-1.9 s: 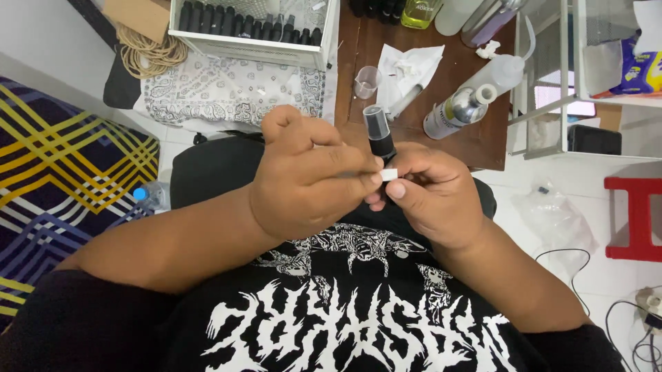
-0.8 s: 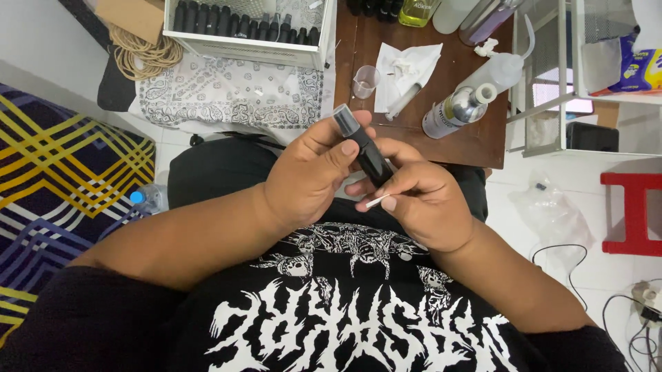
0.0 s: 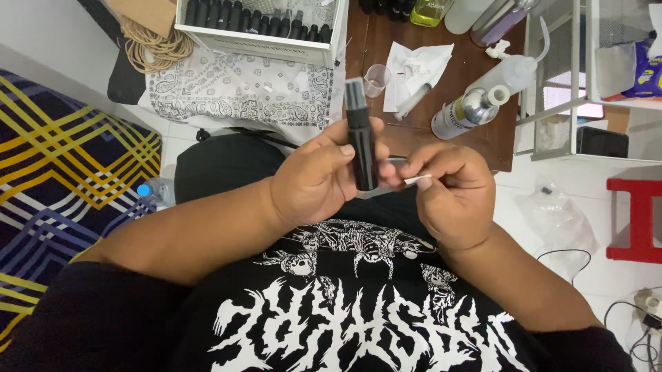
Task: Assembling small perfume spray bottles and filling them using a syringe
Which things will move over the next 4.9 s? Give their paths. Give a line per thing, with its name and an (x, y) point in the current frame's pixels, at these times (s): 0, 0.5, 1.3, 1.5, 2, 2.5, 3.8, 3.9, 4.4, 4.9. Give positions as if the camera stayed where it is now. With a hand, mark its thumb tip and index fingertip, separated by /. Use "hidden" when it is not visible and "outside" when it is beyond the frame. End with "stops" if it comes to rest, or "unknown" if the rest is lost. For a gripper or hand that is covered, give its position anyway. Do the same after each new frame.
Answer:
small black spray bottle: (361, 145) (371, 164) (373, 163) (374, 162) (373, 161) (373, 162) (373, 162) (373, 162) (370, 158) (328, 108)
clear plastic bottle cap: (355, 93) (380, 130) (382, 133) (383, 133) (382, 133) (383, 136) (383, 137) (383, 137) (380, 133) (325, 73)
clear label sticker with white lettering: (417, 180) (393, 172) (394, 167) (396, 165) (395, 165) (394, 168) (395, 168) (395, 168) (388, 186) (392, 171)
small white sticker backing paper: (417, 180) (394, 172) (395, 167) (397, 165) (396, 165) (396, 168) (396, 168) (396, 168) (390, 166) (341, 101)
left hand: (356, 149)/(378, 126) (387, 176)/(392, 167) (393, 178)/(398, 165) (394, 176)/(397, 164) (393, 175)/(397, 163) (394, 178)/(397, 164) (395, 181)/(398, 165) (394, 182)/(396, 166) (389, 174)/(391, 165) (340, 101)/(341, 101)
right hand: (408, 181)/(423, 181) (392, 178)/(405, 169) (397, 172)/(403, 159) (395, 170)/(401, 160) (396, 170)/(400, 159) (398, 172)/(402, 161) (398, 172)/(401, 167) (396, 173)/(401, 167) (390, 178)/(400, 182) (395, 174)/(408, 180)

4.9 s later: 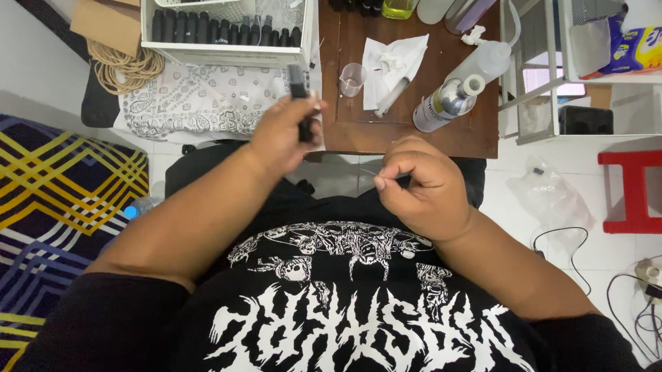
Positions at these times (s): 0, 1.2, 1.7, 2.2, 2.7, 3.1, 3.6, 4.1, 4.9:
small black spray bottle: (303, 112) (300, 93) (370, 153) (373, 160) stops
clear plastic bottle cap: (296, 76) (331, 89) (396, 185) (392, 193) stops
clear label sticker with white lettering: (368, 173) (388, 156) (384, 162) (380, 159) (376, 155) stops
small white sticker backing paper: (316, 103) hidden (260, 98) stops
left hand: (314, 104)/(316, 103) (293, 106)/(301, 88) (367, 153)/(369, 112) (368, 158)/(376, 122) (366, 161)/(374, 118) (366, 163)/(374, 117) (368, 165)/(374, 119) (371, 164)/(376, 121) (367, 164)/(375, 127)
right hand: (372, 175)/(385, 181) (394, 163)/(406, 160) (391, 166)/(398, 164) (387, 161)/(393, 162) (383, 156)/(389, 155) stops

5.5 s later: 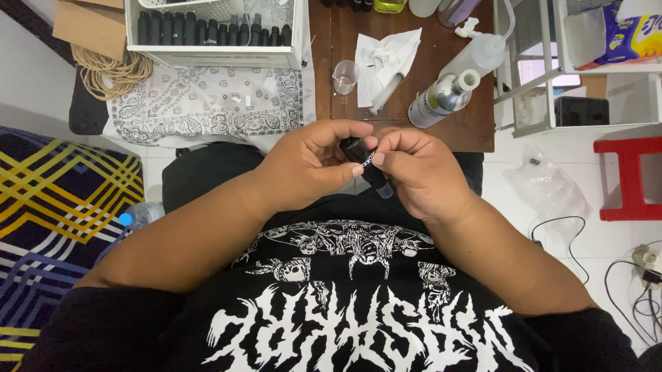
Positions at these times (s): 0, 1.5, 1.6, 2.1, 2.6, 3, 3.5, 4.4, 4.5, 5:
small black spray bottle: (365, 163) (362, 172) (361, 172) (361, 174) (362, 174) (360, 176) (359, 170) (362, 172) stops
clear plastic bottle cap: (385, 190) (382, 201) (380, 203) (379, 206) (381, 206) (376, 210) (373, 209) (379, 211) (379, 211) (384, 212)
clear label sticker with white lettering: (367, 160) hidden hidden hidden (361, 173) stops
right hand: (371, 155)/(378, 156) (362, 165)/(364, 162) (361, 166)/(364, 162) (366, 163)/(362, 167) (368, 165)/(365, 170) (369, 165)/(367, 174) (367, 169)/(361, 162) stops

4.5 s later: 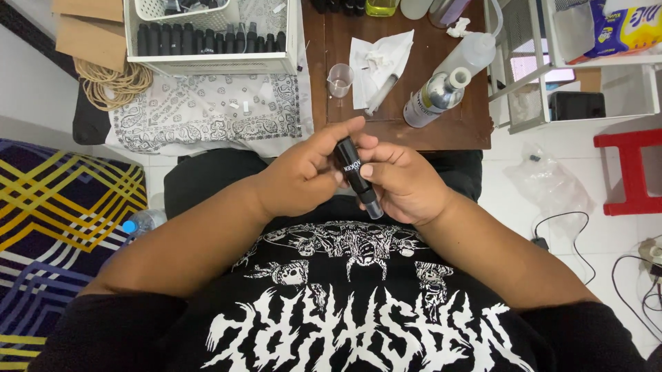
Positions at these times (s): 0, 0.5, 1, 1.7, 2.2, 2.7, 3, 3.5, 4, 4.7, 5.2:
small black spray bottle: (355, 172) (358, 172) (360, 169) (357, 141) (348, 150) (331, 157) (335, 156) (336, 161) (347, 155) (370, 146) (350, 173)
clear plastic bottle cap: (373, 209) (379, 209) (386, 201) (401, 130) (392, 149) (374, 160) (378, 147) (379, 151) (392, 140) (402, 116) hidden
clear label sticker with white lettering: (352, 165) (355, 167) (358, 164) (345, 147) (334, 147) (317, 160) (320, 161) (324, 164) (337, 161) (362, 158) hidden
left hand: (343, 174)/(359, 120) (344, 173)/(361, 120) (349, 166)/(359, 120) (349, 156)/(345, 133) (334, 148)/(337, 140) (311, 139)/(324, 143) (321, 151)/(327, 147) (323, 175)/(323, 150) (344, 171)/(337, 144) (357, 185)/(353, 136) (344, 159)/(338, 164)
right hand: (357, 172)/(348, 161) (359, 171)/(351, 160) (364, 167)/(359, 160) (380, 144)/(371, 127) (369, 156)/(367, 139) (350, 165)/(352, 146) (357, 152)/(355, 147) (358, 155)/(358, 152) (370, 149)/(364, 137) (380, 137)/(362, 129) (338, 181)/(339, 178)

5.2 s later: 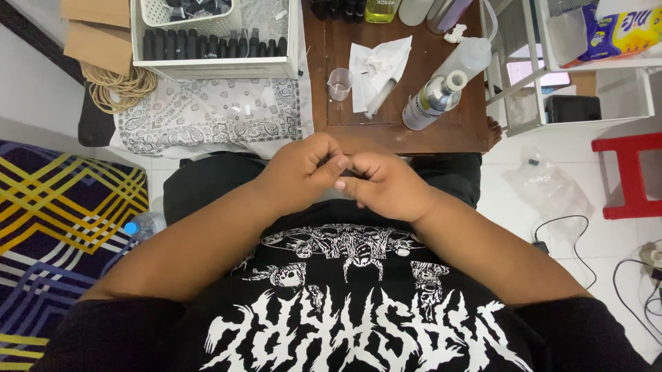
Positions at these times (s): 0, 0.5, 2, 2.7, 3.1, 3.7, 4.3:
small black spray bottle: (350, 174) (368, 211) (473, 38) (467, 38) (465, 46) (471, 41) (480, 29)
left hand: (344, 160)/(338, 165) (222, 114)/(231, 118) (251, 132)/(252, 133) stops
right hand: (338, 182)/(339, 179) (365, 203)/(355, 217) (500, 14)/(481, 28) (504, 0)/(485, 15) (498, 8)/(482, 13) (499, 12)/(485, 9) (507, 6)/outside

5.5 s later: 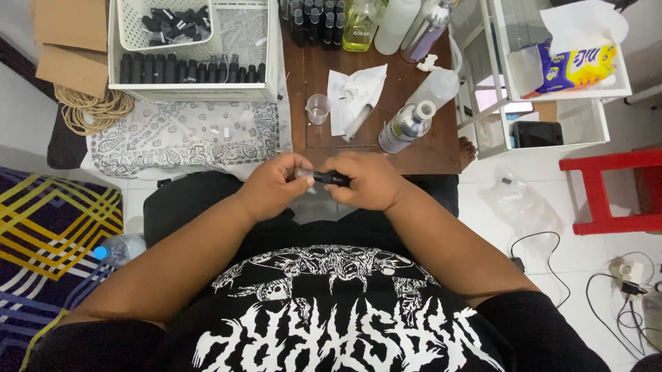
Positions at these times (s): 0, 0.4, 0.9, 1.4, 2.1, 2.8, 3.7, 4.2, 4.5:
small black spray bottle: (336, 179) (334, 195) (337, 181) (302, 77) (326, 46) (330, 43) stops
clear plastic bottle cap: (303, 174) (309, 190) (317, 178) (273, 83) (319, 38) (330, 35) stops
left hand: (309, 180)/(309, 168) (317, 196)/(312, 182) (327, 183)/(314, 176) (287, 92)/(281, 81) (319, 46)/(325, 37) (330, 40)/(333, 31) (330, 36)/(329, 13) (326, 24)/(322, 18) (323, 20)/(319, 17)
right hand: (327, 188)/(322, 168) (321, 204)/(306, 178) (328, 191)/(325, 161) (412, 161)/(453, 137) (402, 162)/(449, 133) stops

